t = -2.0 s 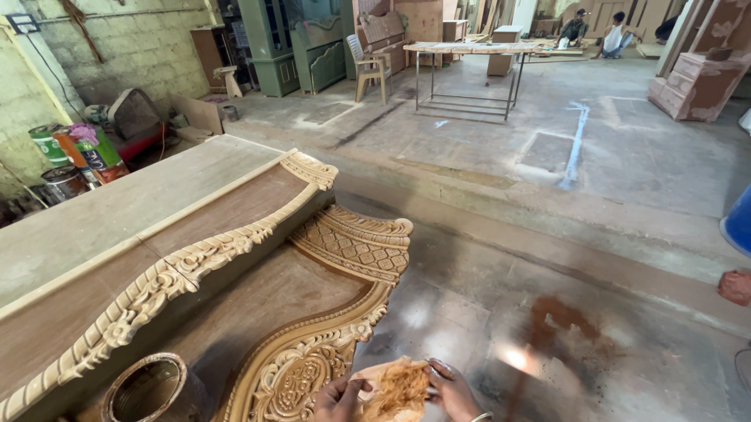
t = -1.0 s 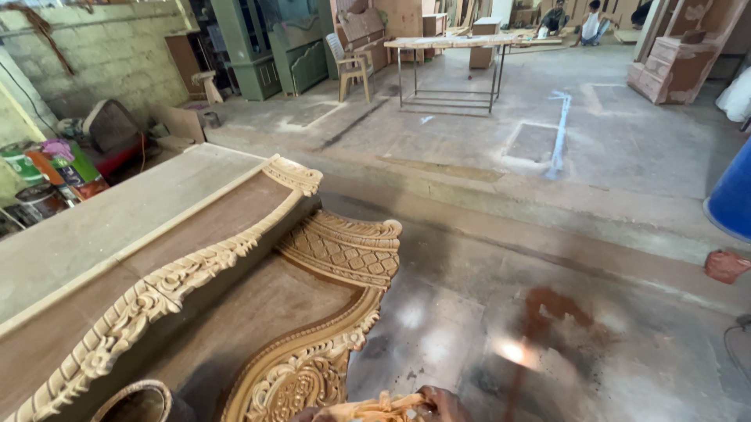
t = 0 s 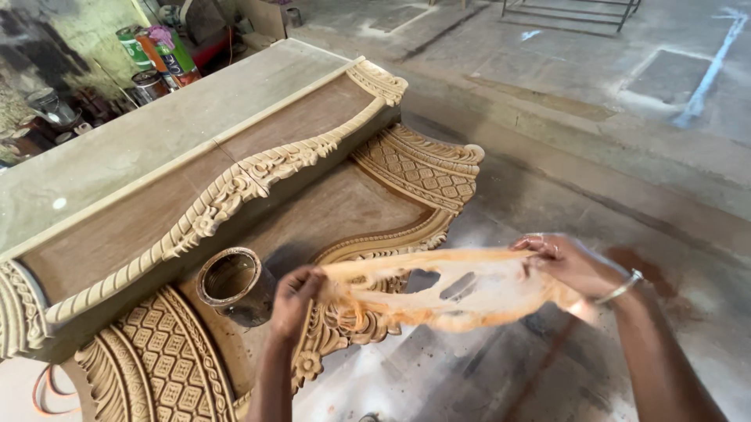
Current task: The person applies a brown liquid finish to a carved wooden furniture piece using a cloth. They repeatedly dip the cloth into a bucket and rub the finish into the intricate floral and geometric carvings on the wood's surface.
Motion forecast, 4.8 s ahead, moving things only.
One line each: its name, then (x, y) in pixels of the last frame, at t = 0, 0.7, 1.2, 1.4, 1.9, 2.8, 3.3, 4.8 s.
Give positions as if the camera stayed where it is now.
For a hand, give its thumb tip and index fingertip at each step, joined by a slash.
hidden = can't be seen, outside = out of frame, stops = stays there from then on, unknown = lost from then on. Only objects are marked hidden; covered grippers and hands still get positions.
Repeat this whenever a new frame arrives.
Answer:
orange-stained cloth rag: (440, 288) (388, 306) (371, 297) (380, 293) (372, 345) (459, 353) (463, 385) (429, 309)
left hand: (320, 273)/(328, 277) (265, 283)/(277, 305) (226, 302)/(241, 317) (228, 310)/(242, 315) (335, 316)/(351, 320) (391, 341)/(396, 343) (444, 370)/(445, 371) (394, 320)/(388, 309)
right hand: (521, 264)/(505, 254) (507, 265)/(489, 224) (535, 212)/(522, 201) (514, 219)/(508, 211) (380, 362)/(374, 323) (470, 333)/(462, 335) (487, 364)/(487, 351) (428, 309)/(432, 298)

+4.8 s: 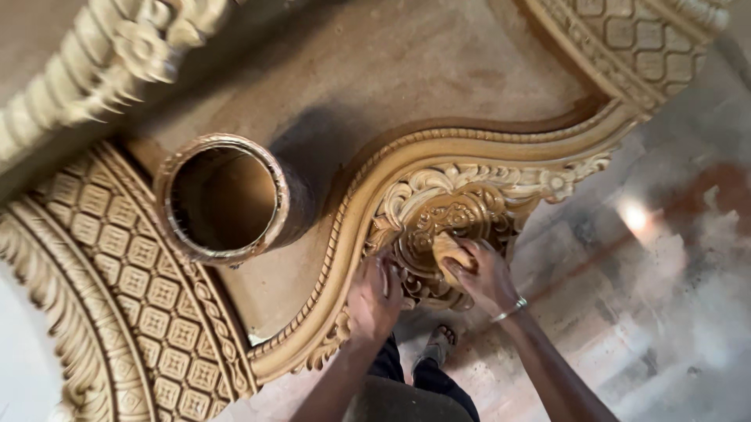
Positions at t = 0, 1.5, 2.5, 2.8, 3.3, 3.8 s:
orange-stained cloth rag: (451, 254) (426, 237) (416, 241) (401, 257) (404, 245) (411, 231)
left hand: (392, 265)/(389, 244) (387, 270)/(379, 237) (389, 276)/(377, 239) (360, 279)/(348, 246) (351, 283)/(338, 254) (380, 279)/(364, 245)
right hand: (451, 256)/(461, 237) (439, 256)/(424, 241) (426, 251)/(410, 234) (412, 272)/(399, 261) (419, 260)/(401, 251) (420, 244)/(403, 229)

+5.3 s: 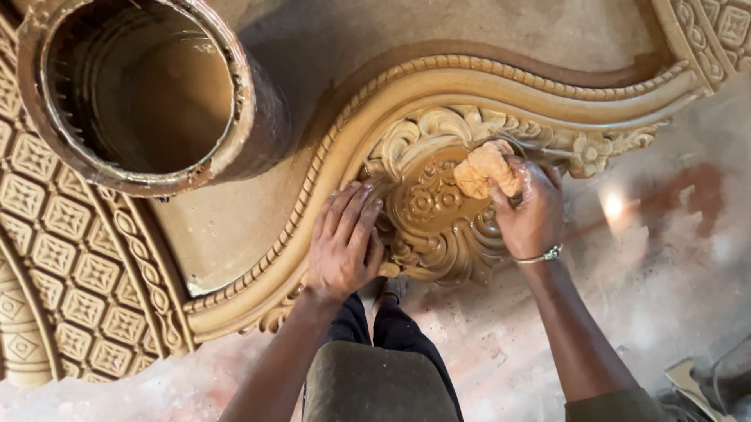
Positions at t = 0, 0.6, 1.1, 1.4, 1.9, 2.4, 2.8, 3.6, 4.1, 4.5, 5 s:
orange-stained cloth rag: (486, 171) (440, 225) (468, 217) (598, 207) (542, 202) (577, 186) (573, 197) (492, 213) (534, 202) (540, 203) (562, 178)
left hand: (372, 233)/(373, 201) (367, 227)/(355, 193) (369, 226)/(355, 193) (372, 222)/(361, 190) (373, 224)/(361, 191) (377, 222)/(366, 189) (377, 224)/(365, 191) (432, 240)/(433, 204) (473, 239)/(468, 201) stops
right hand: (485, 194)/(498, 176) (463, 233)/(447, 221) (479, 229)/(473, 210) (617, 214)/(614, 195) (534, 209)/(554, 195) (554, 194)/(607, 163) (549, 200)/(609, 172) (485, 229)/(494, 199) (523, 207)/(527, 185) (528, 212)/(533, 186) (530, 188)/(561, 157)

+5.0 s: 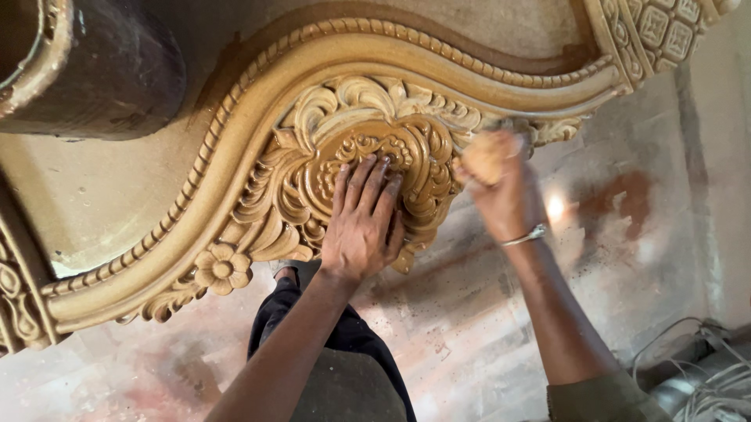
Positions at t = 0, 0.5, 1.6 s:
orange-stained cloth rag: (488, 156) (480, 134) (458, 168)
right hand: (457, 167)/(487, 133) (457, 138)/(473, 117) (443, 172)/(460, 148)

